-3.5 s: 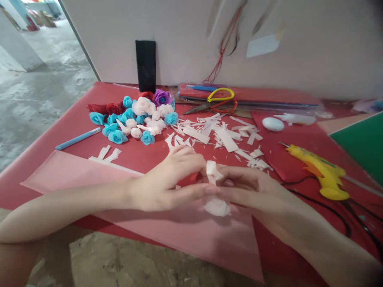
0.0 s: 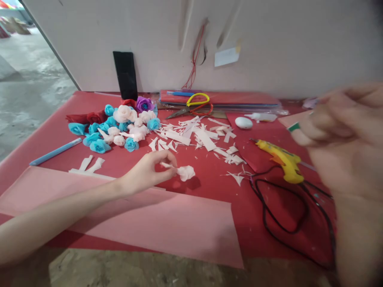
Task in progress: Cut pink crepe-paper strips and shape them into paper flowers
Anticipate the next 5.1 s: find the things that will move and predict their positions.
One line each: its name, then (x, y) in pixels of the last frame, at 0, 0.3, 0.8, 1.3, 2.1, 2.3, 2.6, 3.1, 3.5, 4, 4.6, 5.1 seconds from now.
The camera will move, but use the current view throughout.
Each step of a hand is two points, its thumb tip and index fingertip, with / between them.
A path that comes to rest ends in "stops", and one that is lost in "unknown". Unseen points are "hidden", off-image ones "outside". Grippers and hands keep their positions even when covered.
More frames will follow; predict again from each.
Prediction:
pale pink crepe-paper rose: (186, 172) (181, 168) (179, 168) (177, 167) (177, 167) (177, 167) (177, 167) (177, 167) (177, 167) (177, 167) (177, 167) hidden
left hand: (174, 170)/(174, 171) (170, 167)/(168, 170) (278, 177)/(279, 160) (257, 113)/(248, 136) (251, 111)/(241, 133) (242, 96)/(243, 118) (245, 101)/(245, 122) (229, 110)/(235, 124) (245, 128)/(250, 137) (231, 145)/(235, 145) (227, 151)/(224, 152) (246, 165)/(244, 155)
right hand: (321, 99)/(336, 107) (331, 95)/(353, 99) (313, 102)/(323, 107) (243, 135)/(234, 131) (277, 109)/(281, 112) (249, 118)/(239, 118) (224, 135)/(224, 135) (242, 123)/(241, 120) (233, 127)/(240, 132) (232, 146)/(224, 130) (257, 141)/(255, 143) (246, 151)/(246, 152)

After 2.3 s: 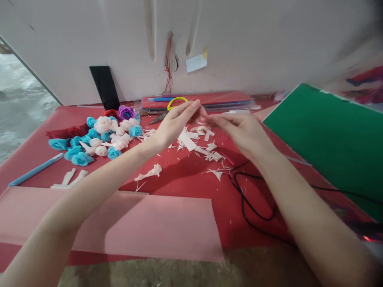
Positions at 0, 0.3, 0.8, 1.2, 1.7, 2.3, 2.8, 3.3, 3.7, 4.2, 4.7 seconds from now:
yellow hot glue gun: (246, 149) (246, 149) (246, 149) (246, 149) (246, 149) (246, 149) (246, 149) (246, 149) (251, 149) (255, 149) (272, 136)
left hand: (200, 101)/(204, 120) (201, 106)/(205, 123) (192, 114)/(201, 126) (207, 128)/(213, 136) (199, 145)/(202, 145) (195, 151)/(193, 152) (207, 162)/(207, 153) (203, 162)/(202, 167) (198, 161)/(202, 166) (196, 162)/(192, 166) (189, 162)/(187, 166)
right hand: (211, 119)/(205, 120) (191, 137)/(191, 137) (203, 125)/(201, 122) (198, 129)/(205, 133) (198, 146)/(192, 132) (218, 140)/(218, 140) (205, 149)/(209, 150) (199, 153)/(208, 152) (218, 138)/(217, 140) (255, 154)/(272, 162) (267, 144)/(272, 152)

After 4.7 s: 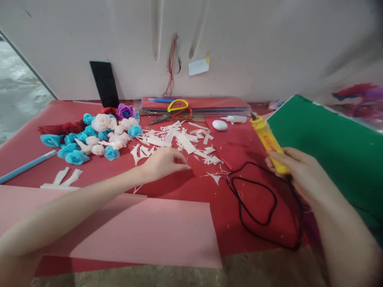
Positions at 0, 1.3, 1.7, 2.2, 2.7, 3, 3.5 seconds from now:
yellow hot glue gun: (269, 142) (247, 146) (249, 142) (249, 136) (272, 132) (255, 145) (265, 136)
left hand: (189, 164)/(187, 168) (182, 175)/(186, 175) (182, 175)/(187, 176) (182, 175)/(186, 175) (183, 175)/(186, 177) (183, 175)/(186, 177) (192, 159)/(192, 158)
right hand: (264, 149)/(269, 157) (247, 156)/(254, 154) (252, 153)/(262, 149) (256, 150)/(265, 140) (277, 141)/(282, 141) (262, 145)/(262, 150) (271, 143)/(269, 144)

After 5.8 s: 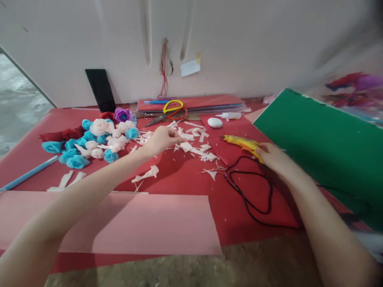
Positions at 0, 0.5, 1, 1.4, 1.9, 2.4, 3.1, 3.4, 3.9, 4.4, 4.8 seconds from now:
pale pink crepe-paper rose: (153, 171) (153, 171) (153, 171) (153, 171) (153, 171) (167, 168) (167, 176) (160, 188) (163, 203) (171, 195) (174, 194)
left hand: (187, 140)/(180, 145) (182, 145)/(173, 148) (179, 147)/(181, 146) (178, 145)/(178, 148) (189, 150)/(190, 153) (151, 151)/(159, 154) (156, 184)/(159, 179) (151, 183)/(156, 181) (154, 191)/(156, 188) (157, 188)/(157, 187) (159, 190)/(160, 194)

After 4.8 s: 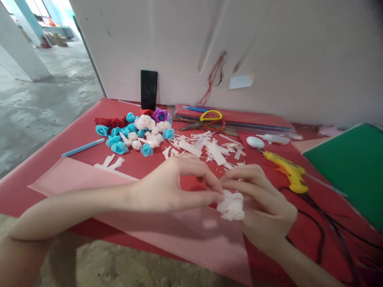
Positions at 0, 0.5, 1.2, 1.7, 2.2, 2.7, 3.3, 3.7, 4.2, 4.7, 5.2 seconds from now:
pale pink crepe-paper rose: (231, 205) (233, 209) (230, 212) (225, 200) (225, 205) (222, 198) (214, 177) (217, 169) (217, 170) (219, 171) (219, 173)
left hand: (221, 197)/(220, 201) (223, 199)/(220, 204) (225, 198)/(222, 200) (230, 217)/(225, 189) (224, 219)/(234, 197) (221, 211)/(239, 189) (216, 177)/(224, 169) (217, 165)/(218, 158) (219, 163)/(216, 161) (220, 161)/(217, 158) (219, 161)/(219, 161)
right hand: (220, 191)/(218, 188) (224, 191)/(219, 193) (238, 194)/(227, 197) (232, 185)/(227, 176) (237, 184)/(233, 173) (235, 184)/(233, 184) (230, 177)/(229, 178) (236, 173)/(237, 177) (232, 176)/(236, 183) (233, 176)/(240, 184) (232, 178)/(239, 187)

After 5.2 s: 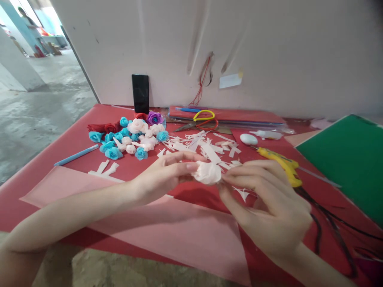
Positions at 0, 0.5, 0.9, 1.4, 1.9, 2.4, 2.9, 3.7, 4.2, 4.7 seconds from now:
pale pink crepe-paper rose: (208, 173) (210, 177) (211, 190) (216, 199) (217, 195) (210, 193) (106, 125) hidden hidden hidden
left hand: (204, 163)/(206, 162) (205, 177)/(210, 165) (209, 202)/(212, 183) (209, 195)/(212, 190) (205, 185)/(210, 187) (215, 203)/(212, 190) (109, 127)/(111, 125) (119, 126)/(120, 123) unknown
right hand: (220, 177)/(226, 187) (218, 173)/(217, 174) (213, 175)/(209, 172) (205, 182)/(200, 175) (208, 181)/(201, 173) (206, 181)/(200, 170) (184, 194)/(175, 192) (182, 197)/(173, 198) (178, 195)/(168, 187) (173, 185)/(166, 176)

